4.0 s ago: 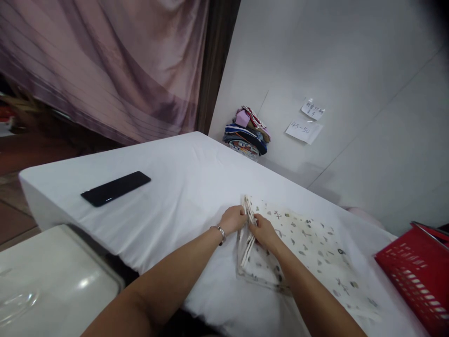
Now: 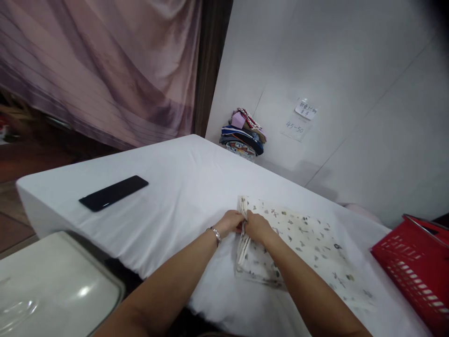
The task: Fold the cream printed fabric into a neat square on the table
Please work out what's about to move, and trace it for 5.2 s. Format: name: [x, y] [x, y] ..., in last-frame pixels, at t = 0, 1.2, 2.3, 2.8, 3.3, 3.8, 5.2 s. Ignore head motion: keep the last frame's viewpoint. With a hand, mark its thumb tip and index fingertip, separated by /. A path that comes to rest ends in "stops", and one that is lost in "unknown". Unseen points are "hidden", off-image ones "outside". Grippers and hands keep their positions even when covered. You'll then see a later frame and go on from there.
right hand: [248, 223]/[247, 218] [246, 232]/[246, 225] [258, 272]/[246, 265] [257, 271]/[245, 263] [256, 272]/[248, 270] [257, 276]/[247, 272] unknown

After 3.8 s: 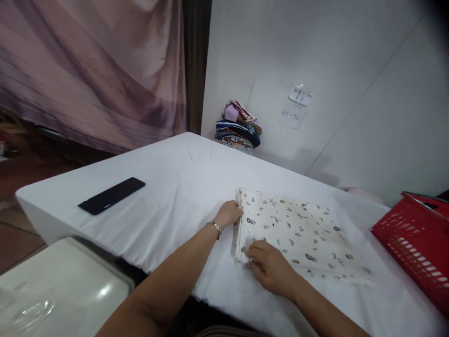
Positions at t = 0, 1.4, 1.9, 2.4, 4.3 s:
cream printed fabric: [296, 232] [290, 231] [291, 229] [288, 229] [283, 225]
left hand: [240, 214]/[240, 209] [238, 214]/[238, 211] [238, 213]/[238, 210] [235, 212]/[236, 209] [249, 218]/[251, 212]

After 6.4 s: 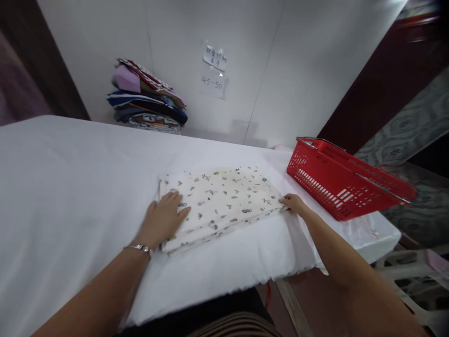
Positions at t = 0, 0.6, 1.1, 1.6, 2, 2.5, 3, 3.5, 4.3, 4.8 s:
cream printed fabric: [223, 199] [228, 201] [229, 201] [232, 204] [231, 207] [229, 207] [231, 208] [230, 208] [230, 209] [226, 199]
left hand: [186, 209]/[182, 198] [186, 207]/[185, 201] [191, 248]/[194, 242] [151, 269]/[159, 264] [163, 263]/[164, 265] [172, 259]/[166, 260] [169, 260]/[165, 265] [161, 268]/[162, 260] [172, 261]/[174, 257] [194, 236]/[196, 222]
right hand: [278, 200]/[281, 200] [243, 221]/[236, 211] [235, 228]/[228, 228] [222, 237]/[215, 236] [172, 259]/[167, 252] [177, 246]/[174, 249] [181, 249]/[177, 252] [177, 256]/[170, 258] [205, 241]/[189, 245] [203, 244]/[190, 244]

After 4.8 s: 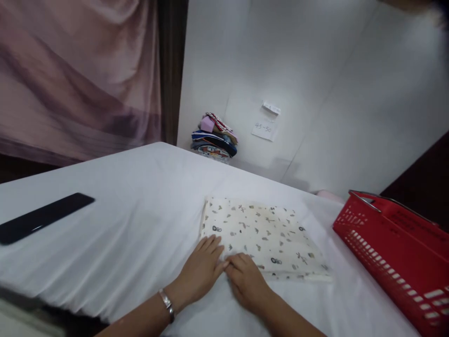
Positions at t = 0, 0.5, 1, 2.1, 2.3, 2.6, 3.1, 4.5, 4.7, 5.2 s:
cream printed fabric: [261, 236] [255, 234] [251, 232] [246, 237] [249, 241] [253, 238] [261, 235] [252, 233] stops
left hand: [225, 262]/[229, 249] [222, 267]/[226, 248] [229, 262]/[234, 243] [230, 213]/[225, 200] [230, 212]/[226, 200] [232, 213]/[228, 201] [199, 223]/[200, 229] [199, 242]/[200, 249] [199, 239]/[200, 245] [202, 235]/[203, 241]
right hand: [231, 276]/[220, 269] [317, 275]/[311, 264] [283, 232]/[283, 223] [278, 209]/[283, 205] [278, 211]/[282, 207] [274, 223]/[275, 215] [234, 229]/[231, 228] [207, 228]/[208, 233] stops

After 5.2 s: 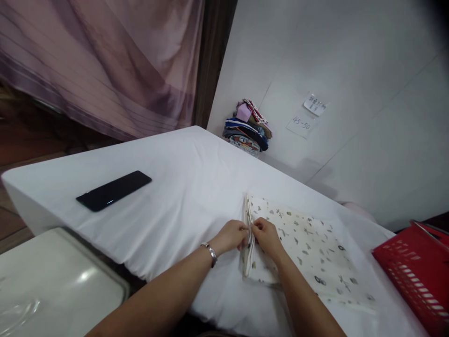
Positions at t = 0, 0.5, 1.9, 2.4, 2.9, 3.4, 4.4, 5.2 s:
left hand: [248, 233]/[248, 239] [248, 236]/[246, 241] [247, 225]/[244, 220] [247, 224]/[246, 225] [250, 224]/[249, 230] [247, 230]/[248, 231] [246, 223]/[243, 226] [253, 233]/[251, 238]

